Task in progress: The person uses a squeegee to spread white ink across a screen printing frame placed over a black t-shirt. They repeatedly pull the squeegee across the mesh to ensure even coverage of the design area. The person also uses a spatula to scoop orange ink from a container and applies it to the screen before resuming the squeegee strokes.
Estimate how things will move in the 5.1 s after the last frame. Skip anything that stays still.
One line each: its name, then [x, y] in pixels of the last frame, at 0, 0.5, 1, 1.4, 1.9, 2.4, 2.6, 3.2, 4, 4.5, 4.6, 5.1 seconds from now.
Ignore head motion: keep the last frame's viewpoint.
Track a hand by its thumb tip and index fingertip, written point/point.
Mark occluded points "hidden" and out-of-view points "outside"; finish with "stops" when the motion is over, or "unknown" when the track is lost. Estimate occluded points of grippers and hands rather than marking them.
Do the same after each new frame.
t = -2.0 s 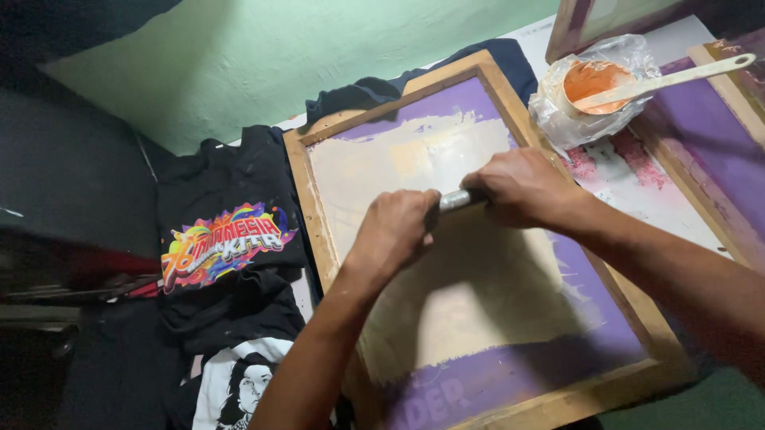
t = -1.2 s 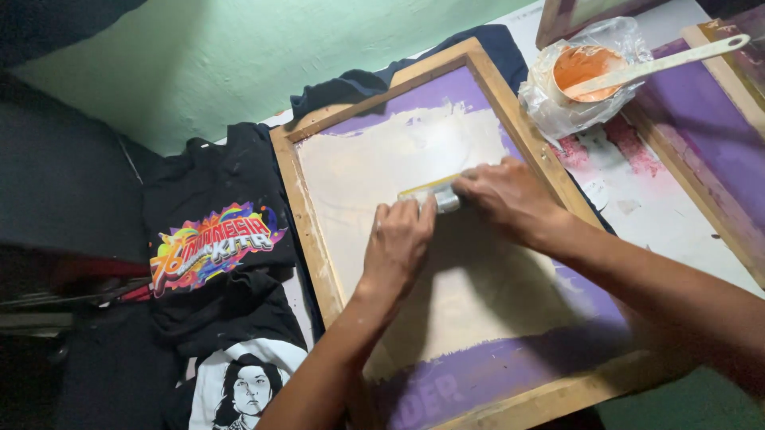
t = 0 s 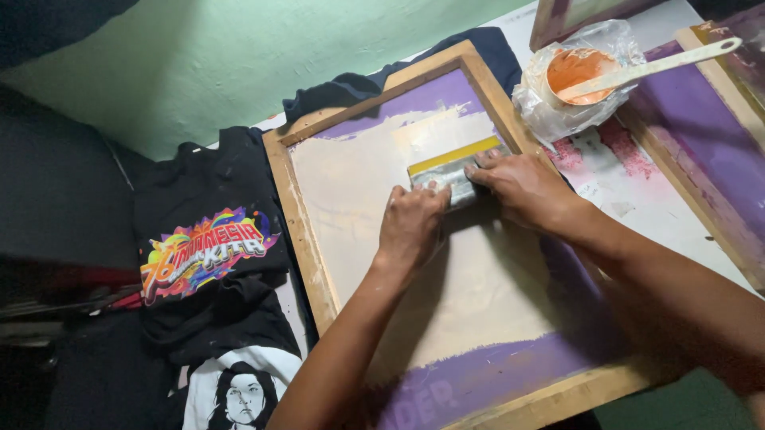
metal squeegee with yellow blade: [457, 174] [473, 213] [429, 134] [483, 251] [379, 155] [396, 213] [424, 274] [344, 145] [426, 314] [331, 176] [342, 185] [382, 280]
left hand: [438, 201]/[450, 196] [440, 236]/[449, 227] [408, 151]/[411, 143] [474, 275]/[471, 259] [358, 179]/[363, 157] [369, 260]/[382, 234] [396, 311]/[408, 298] [331, 171]/[332, 144] [397, 341]/[404, 319] [317, 197]/[320, 174] [326, 213]/[329, 194] [358, 307]/[364, 281]
right hand: [499, 186]/[467, 176] [516, 209]/[498, 204] [458, 127]/[447, 131] [524, 250]/[499, 244] [412, 156]/[402, 153] [436, 226]/[408, 209] [467, 286]/[434, 269] [381, 143]/[371, 144] [471, 321]/[450, 307] [364, 177]/[348, 169] [370, 190]/[352, 181] [423, 277]/[414, 272]

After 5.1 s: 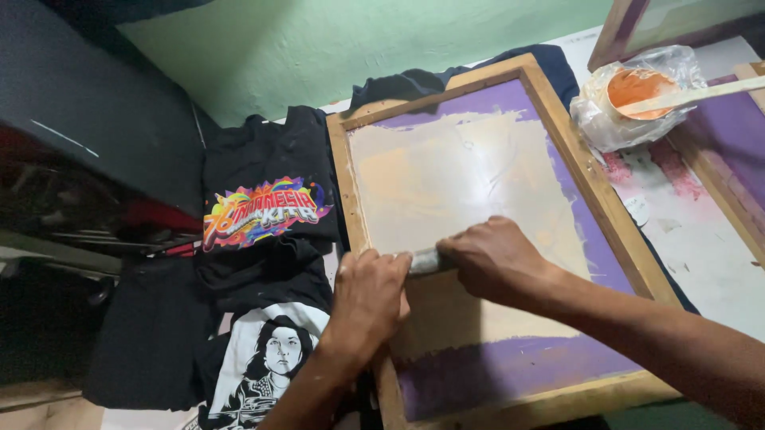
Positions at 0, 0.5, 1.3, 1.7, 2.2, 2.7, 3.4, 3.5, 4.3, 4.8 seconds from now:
metal squeegee with yellow blade: [423, 262] [380, 152] [458, 274] [479, 132] [515, 229] [490, 159] [495, 219] [490, 188] [486, 193] [499, 244]
left hand: [398, 283]/[406, 260] [357, 165]/[369, 155] [419, 311]/[436, 278] [450, 149]/[463, 141] [496, 247]/[499, 237] [459, 180]/[475, 159] [461, 234]/[478, 217] [455, 206]/[469, 192] [458, 209]/[471, 195] [455, 260]/[476, 244]
right hand: [463, 264]/[454, 258] [415, 153]/[408, 155] [504, 278]/[493, 275] [509, 139]/[499, 137] [540, 237]/[523, 230] [521, 169]/[506, 159] [530, 220]/[514, 215] [529, 197]/[517, 188] [506, 188]/[522, 196] [540, 253]/[528, 245]

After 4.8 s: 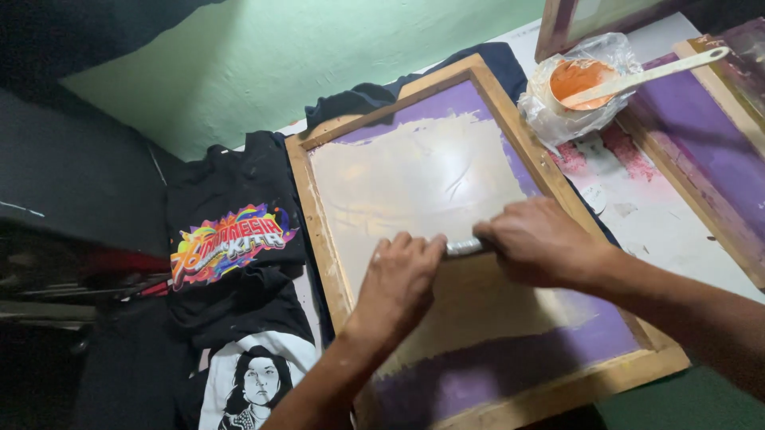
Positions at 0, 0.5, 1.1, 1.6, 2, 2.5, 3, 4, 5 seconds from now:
metal squeegee with yellow blade: [463, 246] [387, 176] [395, 196] [387, 192] [431, 296] [408, 208] [435, 256] [516, 238] [532, 234]
left hand: [420, 267]/[439, 249] [361, 205]/[375, 182] [363, 232]/[374, 206] [363, 213]/[374, 193] [409, 324]/[418, 293] [386, 269]/[390, 233] [343, 262]/[345, 244] [359, 295]/[368, 273] [349, 268]/[353, 250]
right hand: [503, 251]/[492, 244] [411, 179]/[395, 168] [435, 193]/[425, 190] [421, 193]/[409, 187] [472, 304]/[456, 292] [428, 206]/[435, 196] [437, 246]/[439, 233] [504, 233]/[529, 205] [512, 230]/[545, 189]

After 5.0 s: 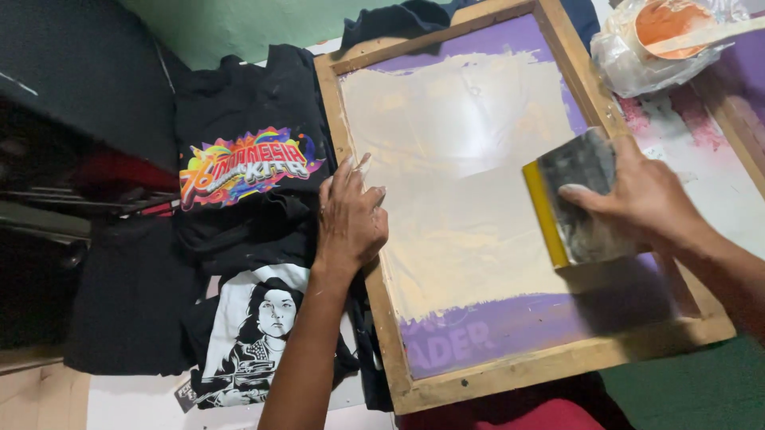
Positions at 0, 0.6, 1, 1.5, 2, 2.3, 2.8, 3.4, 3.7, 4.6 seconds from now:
metal squeegee with yellow blade: [582, 199] [418, 269] [408, 266] [531, 230] [642, 207] [467, 212] [477, 199] [574, 193] [406, 223] [550, 167]
left hand: [378, 216]/[384, 198] [369, 206]/[378, 190] [366, 205]/[375, 187] [369, 209]/[377, 188] [373, 212]/[379, 185] [368, 189]/[378, 160] [365, 186]/[381, 171] [364, 188]/[378, 163] [354, 188]/[370, 156] [362, 197]/[367, 166]
right hand: [562, 193]/[604, 153] [407, 261]/[426, 198] [404, 261]/[418, 185] [514, 222]/[545, 143] [614, 199]/[667, 118] [455, 201]/[480, 135] [456, 199]/[485, 128] [549, 187]/[581, 120] [399, 221]/[413, 152] [538, 153]/[582, 87]

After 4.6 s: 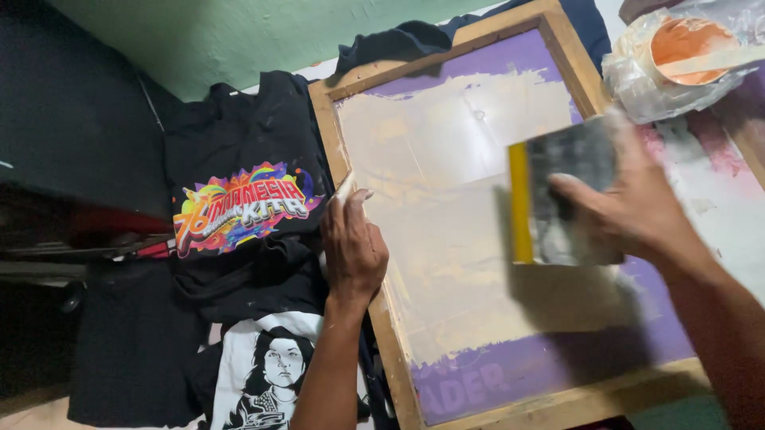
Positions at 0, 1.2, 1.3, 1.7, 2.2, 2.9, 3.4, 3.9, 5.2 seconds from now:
metal squeegee with yellow blade: [565, 195] [463, 199] [419, 211] [383, 221] [476, 198] [598, 183] [565, 188] [490, 205] [628, 179]
left hand: [366, 227]/[370, 195] [347, 229]/[352, 200] [345, 227]/[350, 196] [349, 224]/[346, 188] [373, 231]/[383, 200] [411, 273]/[408, 222] [446, 271]/[431, 227] [436, 287]/[427, 279] [461, 269]/[434, 229]
right hand: [553, 182]/[600, 109] [449, 191]/[459, 110] [410, 200]/[412, 127] [381, 206]/[372, 138] [473, 194]/[473, 129] [584, 167]/[612, 88] [556, 172]/[585, 91] [477, 194]/[488, 117] [612, 173]/[658, 81]

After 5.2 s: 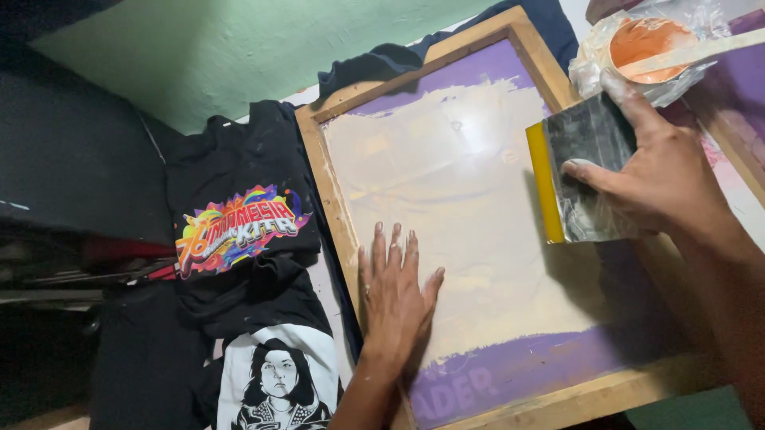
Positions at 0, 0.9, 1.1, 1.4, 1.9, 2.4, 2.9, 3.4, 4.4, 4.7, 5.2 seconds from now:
metal squeegee with yellow blade: [586, 171] [372, 195] [420, 174] [514, 139] [460, 171] [408, 190] [558, 145] [382, 156] [533, 122] [504, 148] [382, 193]
left hand: [441, 269]/[413, 232] [383, 289]/[378, 267] [384, 291]/[379, 270] [385, 294]/[382, 273] [384, 297]/[380, 274] [385, 297]/[379, 272] [385, 298]/[382, 274] [389, 296]/[379, 268] [415, 245]/[389, 209] [430, 266]/[401, 234] [415, 295]/[404, 282]
right hand: [569, 167]/[604, 76] [367, 187]/[367, 120] [410, 166]/[415, 96] [496, 132]/[515, 57] [443, 169]/[451, 90] [400, 187]/[396, 116] [542, 136]/[549, 62] [372, 154]/[372, 83] [516, 115]/[532, 32] [488, 144]/[512, 63] [381, 191]/[370, 121]

